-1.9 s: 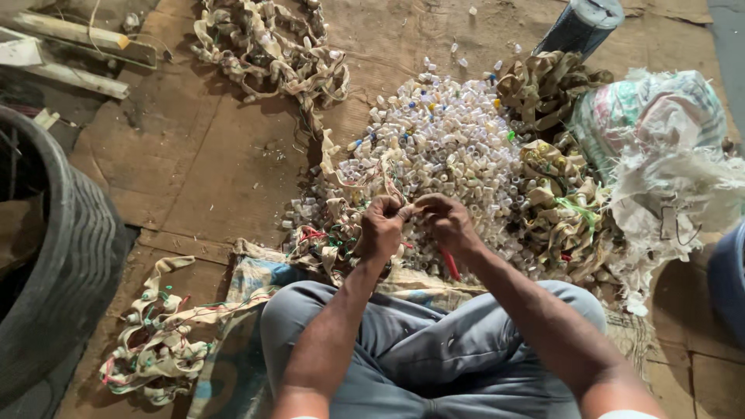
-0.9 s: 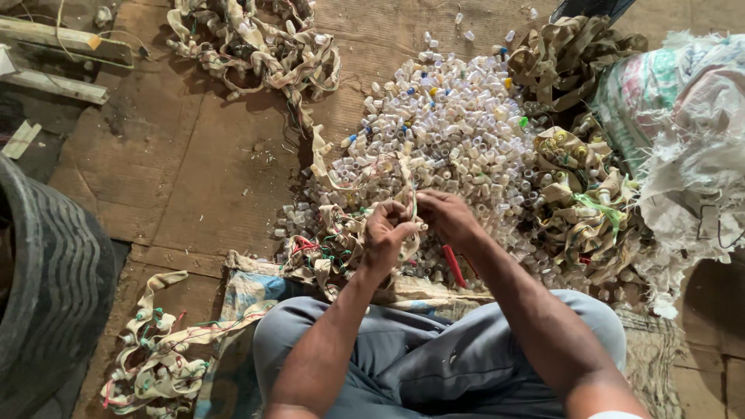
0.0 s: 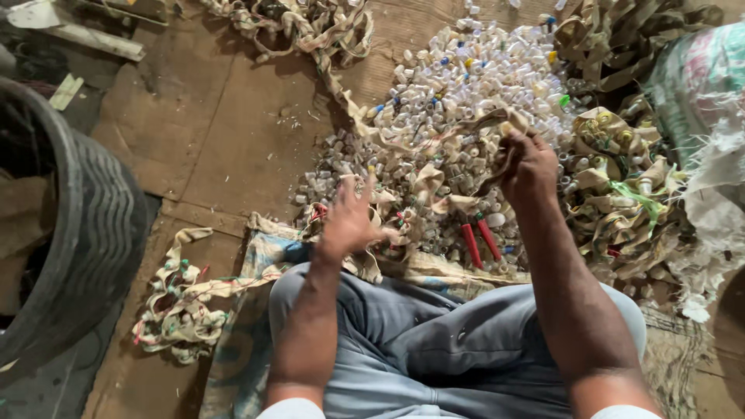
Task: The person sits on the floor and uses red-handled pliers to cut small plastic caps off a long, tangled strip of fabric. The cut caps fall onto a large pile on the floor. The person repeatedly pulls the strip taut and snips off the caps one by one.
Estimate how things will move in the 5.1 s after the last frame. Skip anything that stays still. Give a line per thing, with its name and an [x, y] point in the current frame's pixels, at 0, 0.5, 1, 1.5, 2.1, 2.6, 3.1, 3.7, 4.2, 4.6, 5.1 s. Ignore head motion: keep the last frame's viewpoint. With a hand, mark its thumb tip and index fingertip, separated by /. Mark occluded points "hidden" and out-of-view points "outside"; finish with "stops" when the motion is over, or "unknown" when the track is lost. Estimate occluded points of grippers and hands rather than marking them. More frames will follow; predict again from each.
long tangled beige fabric strip: [495, 122] [414, 193] [357, 208] [418, 214] [428, 202] [436, 156] [428, 167] [437, 169] stops
left hand: [393, 234]/[372, 169] [311, 214]/[312, 182] [149, 289]/[121, 267] [252, 214]/[262, 199] [190, 265]/[156, 266] [269, 203]/[268, 206] [417, 190]/[417, 173] [424, 199]/[426, 178] [423, 200]/[425, 177] [426, 195]/[428, 180] [426, 190]/[429, 181]
right hand: [514, 132]/[512, 125] [526, 124]/[526, 127] [466, 141]/[470, 130] [468, 159]/[467, 158] [479, 158]/[474, 142] [458, 158]/[447, 155] [426, 187]/[419, 172] [438, 186]/[437, 185] [449, 191]/[442, 181] [446, 185]/[444, 188] [489, 177]/[476, 172]

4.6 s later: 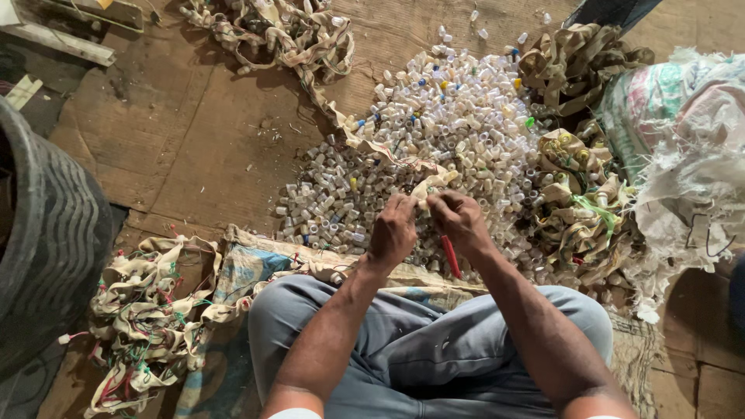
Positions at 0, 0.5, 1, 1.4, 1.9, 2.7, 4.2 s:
long tangled beige fabric strip: [426, 186] [426, 186] [430, 181] [421, 188] [421, 188] [421, 187] [405, 192]
left hand: [412, 212]/[415, 197] [415, 207]/[418, 199] [415, 196]/[405, 176] [416, 200]/[420, 193] [416, 199]/[419, 192] [413, 199]/[416, 192] [409, 202]/[405, 201]
right hand: [433, 203]/[430, 205] [473, 196]/[461, 191] [437, 201]/[435, 194] [431, 198]/[425, 202] [428, 197]/[425, 200] [428, 205]/[426, 191] [423, 203]/[421, 202]

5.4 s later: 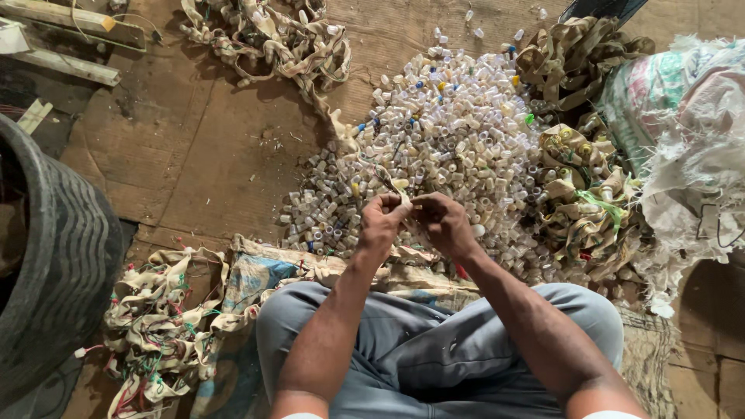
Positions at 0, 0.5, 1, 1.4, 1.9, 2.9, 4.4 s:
left hand: [409, 201]/[405, 197] [408, 204]/[406, 203] [408, 199]/[404, 200] [421, 220]/[416, 217] [407, 203]/[410, 200] [408, 211]/[409, 195] [415, 218]/[403, 216]
right hand: [419, 213]/[413, 203] [421, 203]/[417, 204] [445, 199]/[445, 185] [427, 194]/[422, 190] [422, 202]/[413, 199] [423, 200]/[414, 196] [422, 198]/[418, 192]

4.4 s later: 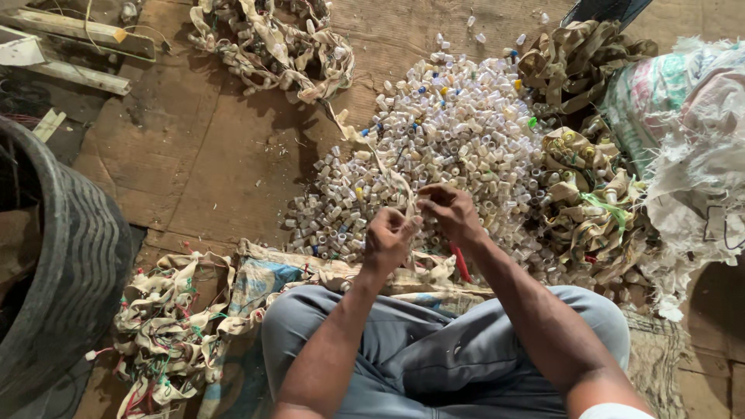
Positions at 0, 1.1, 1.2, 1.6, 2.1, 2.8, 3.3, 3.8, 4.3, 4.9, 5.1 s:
long tangled beige fabric strip: [409, 203] [395, 195] [394, 196] [399, 194] [416, 214] [395, 193] [396, 194] [396, 194] [393, 191] [390, 204] [392, 202]
left hand: [415, 222]/[404, 221] [403, 219]/[405, 203] [402, 218]/[406, 202] [410, 214]/[414, 206] [425, 250]/[425, 246] [414, 223]/[409, 203] [408, 219]/[406, 202] [412, 217]/[409, 207] [409, 218]/[410, 208] [394, 207]/[399, 204] [394, 209]/[404, 206]
right hand: [422, 203]/[418, 197] [421, 209]/[417, 200] [424, 206]/[421, 197] [439, 199]/[439, 186] [427, 196]/[416, 205] [423, 202]/[419, 205] [424, 210]/[420, 202] [427, 209]/[419, 205] [426, 204]/[423, 199] [394, 256]/[393, 248] [423, 206]/[418, 206]

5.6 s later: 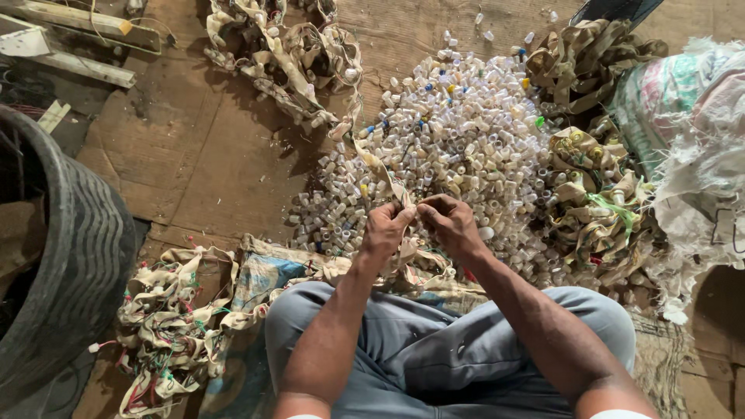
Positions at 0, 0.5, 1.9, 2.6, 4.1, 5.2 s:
long tangled beige fabric strip: [403, 200] [403, 200] [406, 205] [407, 200] [409, 211] [422, 233]
left hand: [411, 210]/[412, 217] [414, 210]/[415, 214] [422, 231]/[417, 234] [427, 238]/[430, 235] [410, 210]/[417, 221] [427, 254]/[430, 259]
right hand: [423, 205]/[420, 207] [422, 203]/[420, 211] [415, 206]/[415, 199] [422, 204]/[416, 203] [426, 217]/[423, 217] [430, 215]/[426, 223]

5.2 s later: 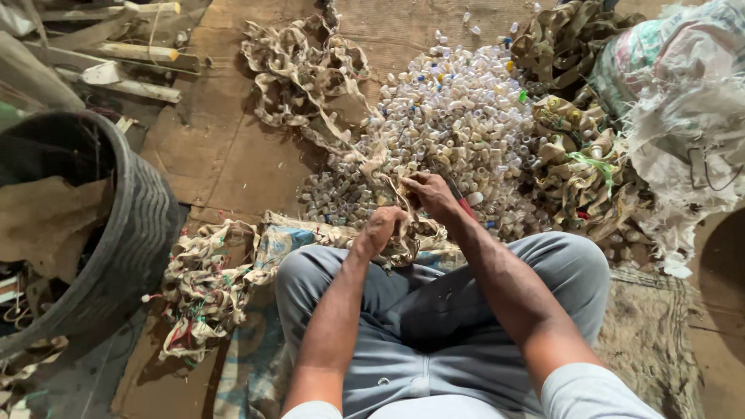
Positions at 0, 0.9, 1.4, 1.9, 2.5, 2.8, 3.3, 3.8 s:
long tangled beige fabric strip: [399, 196] [393, 190] [391, 187] [391, 186] [389, 183] [396, 184] [376, 155] [338, 103]
left hand: [404, 213]/[409, 220] [390, 195]/[391, 189] [390, 189]/[389, 187] [391, 188]/[389, 187] [398, 204]/[403, 206] [408, 220]/[407, 217] [320, 127]/[315, 123] [95, 29]/[105, 27]
right hand: [404, 177]/[403, 187] [402, 183]/[401, 192] [398, 186]/[396, 182] [403, 181]/[401, 178] [400, 172]/[393, 182] [400, 177]/[394, 178] [411, 175]/[404, 171] [499, 152]/[494, 149]

